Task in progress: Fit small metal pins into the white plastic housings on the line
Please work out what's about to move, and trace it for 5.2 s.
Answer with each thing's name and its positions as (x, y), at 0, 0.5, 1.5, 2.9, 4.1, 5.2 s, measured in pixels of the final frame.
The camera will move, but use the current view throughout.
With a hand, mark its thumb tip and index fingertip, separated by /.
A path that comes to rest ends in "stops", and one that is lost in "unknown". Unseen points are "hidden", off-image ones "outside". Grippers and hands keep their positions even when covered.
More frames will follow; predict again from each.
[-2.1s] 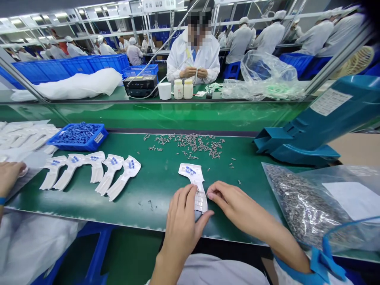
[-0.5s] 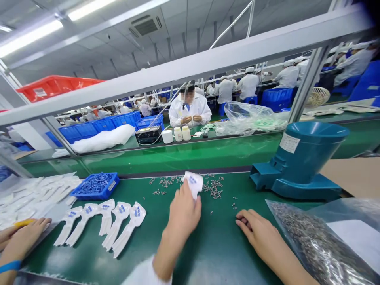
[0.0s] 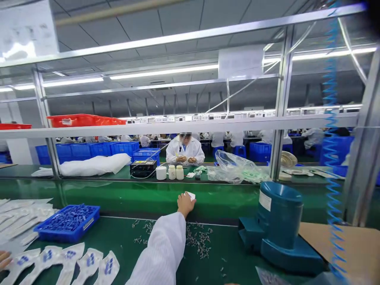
white plastic housing: (184, 224) (189, 216) stops
white plastic housing: (107, 270) (107, 270) outside outside outside hidden

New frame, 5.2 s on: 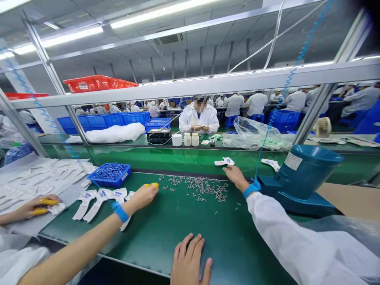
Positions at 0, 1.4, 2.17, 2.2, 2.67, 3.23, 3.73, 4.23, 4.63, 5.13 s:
white plastic housing: (128, 209) (128, 209) (128, 209) (128, 209) (128, 209) (128, 209) (136, 217) (204, 232) (211, 220) (210, 221)
pile of small metal pins: (201, 187) (175, 186) (173, 184) (173, 185) (171, 184) stops
left hand: (205, 259)/(205, 240) (166, 179)/(164, 174) (184, 189)/(182, 179) (182, 188)/(181, 178) (175, 181)/(176, 175) (158, 190)/(158, 182) (143, 227)/(140, 221) (211, 258)/(215, 246) (212, 235)/(215, 225) (204, 230)/(207, 230)

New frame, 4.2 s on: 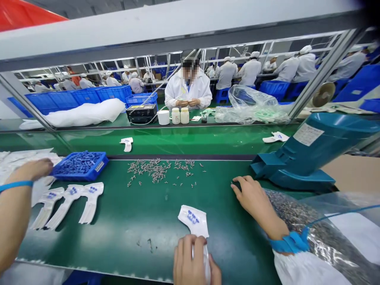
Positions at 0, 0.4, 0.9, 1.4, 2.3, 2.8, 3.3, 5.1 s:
white plastic housing: (198, 226) (206, 216) (205, 219) (206, 224) (206, 222) (201, 221) (199, 219) hidden
left hand: (207, 257)/(211, 244) (208, 236)/(211, 224) (199, 233)/(203, 234) (212, 251)/(208, 226) (214, 251)/(209, 228) (209, 244)/(203, 223) (199, 238)/(202, 237) (133, 227)/(130, 209)
right hand: (236, 186)/(234, 182) (217, 200)/(216, 209) (201, 223)/(203, 233) (208, 231)/(211, 242) (213, 233)/(215, 236) (207, 171)/(206, 171) (199, 229)/(203, 242) unknown

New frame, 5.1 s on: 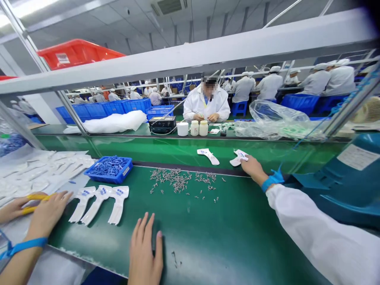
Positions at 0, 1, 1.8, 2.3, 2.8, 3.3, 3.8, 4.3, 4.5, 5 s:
white plastic housing: (118, 203) (194, 232) (197, 229) (212, 238) (229, 248) (225, 247) (226, 249) stops
small tangle of metal pins: hidden (231, 222) (231, 226) (325, 182) hidden hidden hidden hidden hidden hidden
left hand: (157, 232)/(155, 213) (232, 253)/(233, 237) (225, 223)/(232, 243) (218, 234)/(210, 219) (217, 242)/(222, 240) (214, 243)/(220, 245) (216, 240)/(219, 229) (218, 241)/(224, 237) (222, 249)/(227, 236) (246, 283)/(224, 237)

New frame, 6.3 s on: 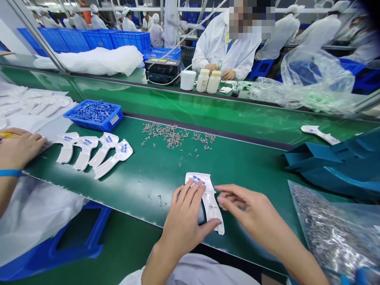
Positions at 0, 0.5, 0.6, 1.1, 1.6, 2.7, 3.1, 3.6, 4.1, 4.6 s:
white plastic housing: (208, 200) (208, 201) (208, 201) (209, 198) (211, 201) (311, 121) stops
white plastic housing: (116, 158) (116, 158) (116, 158) (116, 158) (116, 158) (127, 162) (188, 181) (216, 192) stops
left hand: (219, 223)/(208, 188) (220, 223)/(209, 188) (220, 223)/(209, 188) (219, 220)/(208, 187) (217, 223)/(209, 189) (133, 185)/(131, 174) (192, 215)/(198, 199) (210, 204)/(215, 204) (219, 210)/(226, 213) (224, 209)/(229, 212)
right hand: (219, 195)/(212, 189) (216, 203)/(208, 197) (216, 203)/(209, 197) (216, 200)/(215, 192) (212, 205)/(210, 200) (211, 151)/(209, 150) (222, 161)/(219, 162) (214, 198)/(214, 200) (224, 204)/(222, 208) (228, 206)/(224, 208)

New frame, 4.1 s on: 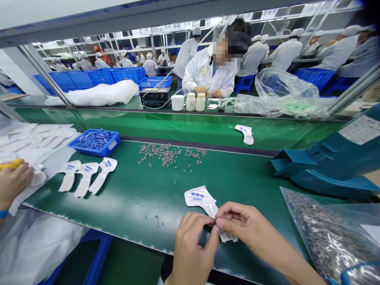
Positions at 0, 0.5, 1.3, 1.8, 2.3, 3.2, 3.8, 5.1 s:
white plastic housing: (209, 207) (209, 207) (212, 211) (212, 212) (208, 213) (203, 215) (204, 216) (218, 131)
left hand: (212, 225)/(218, 227) (217, 224)/(222, 226) (221, 234)/(211, 207) (222, 234)/(211, 207) (213, 232)/(205, 206) (211, 235)/(202, 209) (210, 235)/(202, 208) (122, 199)/(116, 189)
right hand: (214, 218)/(214, 222) (218, 219)/(216, 222) (220, 217)/(220, 222) (221, 216)/(220, 222) (204, 188)/(198, 188) (211, 218)/(212, 226) (210, 218)/(213, 222) (221, 133)/(217, 132)

